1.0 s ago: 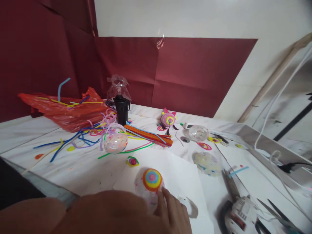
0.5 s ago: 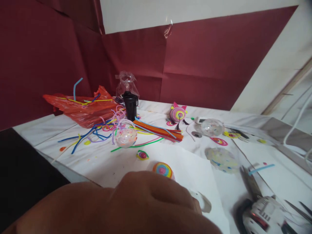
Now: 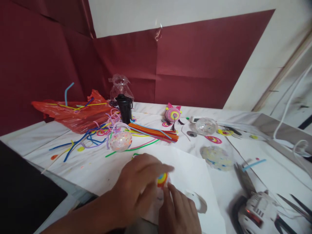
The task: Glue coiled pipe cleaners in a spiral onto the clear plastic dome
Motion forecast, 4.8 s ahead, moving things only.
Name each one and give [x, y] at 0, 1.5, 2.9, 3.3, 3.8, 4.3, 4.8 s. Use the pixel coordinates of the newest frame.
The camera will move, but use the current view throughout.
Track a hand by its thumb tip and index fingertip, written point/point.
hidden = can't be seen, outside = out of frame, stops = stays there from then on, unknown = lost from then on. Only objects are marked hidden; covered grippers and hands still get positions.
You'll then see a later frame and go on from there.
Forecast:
dark blue pipe cleaner: [77, 143] [77, 143] [77, 143] [77, 143] [83, 139] [78, 118] [42, 95]
left hand: [152, 178]/[162, 167] [161, 183]/[164, 174] [157, 180]/[159, 163] [120, 156]/[123, 153] [82, 143]/[79, 139] [74, 125]/[68, 121] [75, 115]/[75, 115]
right hand: [167, 201]/[160, 187] [168, 203]/[163, 189] [174, 203]/[167, 184] [170, 206]/[167, 190] stops

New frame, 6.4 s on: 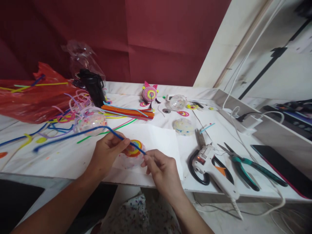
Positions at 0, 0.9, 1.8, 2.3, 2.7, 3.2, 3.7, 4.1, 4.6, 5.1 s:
clear plastic dome with rainbow spiral: [132, 153] [132, 153] [133, 151] [134, 152] [142, 150] stops
dark blue pipe cleaner: [101, 127] [106, 130] [140, 134] [144, 134] stops
white hot glue gun: [211, 166] [211, 166] [211, 166] [211, 166] [211, 166] [211, 166] [211, 166] [205, 158] [206, 158] [256, 180]
left hand: [134, 140]/[125, 141] [134, 139]/[137, 136] [136, 134]/[139, 135] [125, 160]/[133, 142] [136, 152]/[141, 142] unknown
right hand: [145, 155]/[141, 161] [143, 139]/[138, 143] [140, 161]/[145, 146] [136, 168]/[145, 142] [140, 163]/[152, 142] [135, 163]/[148, 146] [221, 174]/[219, 164] [220, 178]/[210, 159] [218, 179]/[210, 161] [230, 194]/[227, 179]

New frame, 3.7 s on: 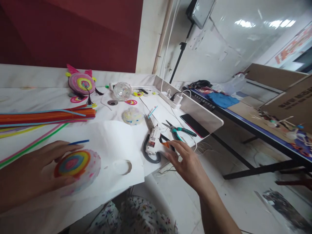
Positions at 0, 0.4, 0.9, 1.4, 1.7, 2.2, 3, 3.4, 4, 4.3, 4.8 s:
clear plastic dome with rainbow spiral: [77, 168] [76, 171] [74, 173] [73, 173] [74, 173] [72, 174] [75, 172] [74, 172] stops
white hot glue gun: [158, 144] [156, 142] [156, 142] [185, 149] [147, 172] [127, 179] [127, 175] [127, 175] stops
left hand: [75, 168]/[80, 147] [81, 176]/[85, 156] [80, 180]/[86, 159] [80, 179]/[87, 157] [81, 178]/[87, 158] [81, 179]/[88, 157] [80, 177]/[86, 158] [81, 177]/[85, 157] [76, 177]/[84, 157] stops
right hand: [167, 151]/[165, 144] [168, 154]/[159, 142] [167, 154]/[159, 143] [174, 167]/[170, 155] [145, 197]/[137, 192] [131, 192]/[121, 195] [131, 188]/[123, 199] [131, 188]/[123, 199] [130, 187]/[123, 198] [130, 187]/[125, 203] [129, 185]/[126, 206]

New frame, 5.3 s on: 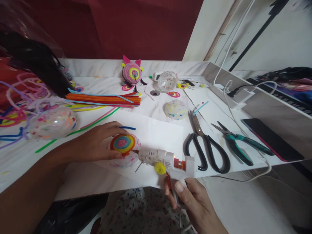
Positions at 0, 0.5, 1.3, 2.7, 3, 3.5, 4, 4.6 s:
white hot glue gun: [169, 164] [169, 166] [168, 160] [165, 149] [168, 156] [167, 154] [165, 148] [166, 152]
left hand: [125, 151]/[129, 137] [124, 151]/[129, 138] [122, 152]/[129, 137] [119, 153]/[128, 136] stops
right hand: [174, 177]/[170, 200] [174, 179]/[171, 204] [173, 174]/[175, 202] [169, 159]/[164, 178] [173, 168]/[169, 192] [171, 166]/[167, 187] [170, 160]/[168, 185] [171, 163]/[170, 190]

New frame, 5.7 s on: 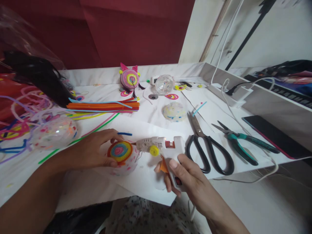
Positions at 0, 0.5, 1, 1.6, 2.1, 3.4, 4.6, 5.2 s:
white hot glue gun: [162, 147] [173, 150] [227, 141] [198, 140] [201, 148] stops
right hand: [168, 157]/[163, 172] [180, 159]/[168, 170] [231, 160]/[228, 152] [197, 157]/[193, 146] [126, 137]/[122, 144] [138, 144]/[128, 145] [137, 148]/[129, 141] [122, 158]/[118, 145]

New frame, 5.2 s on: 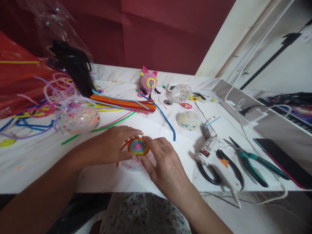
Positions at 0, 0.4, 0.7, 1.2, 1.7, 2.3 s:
left hand: [140, 155]/[141, 145] [139, 153]/[138, 146] [138, 152]/[140, 144] [129, 148]/[138, 143] [129, 152]/[135, 144] [132, 151]/[136, 143]
right hand: [141, 153]/[139, 140] [142, 154]/[139, 141] [143, 154]/[139, 141] [143, 152]/[140, 146] [146, 153]/[139, 142] [135, 164]/[138, 137]

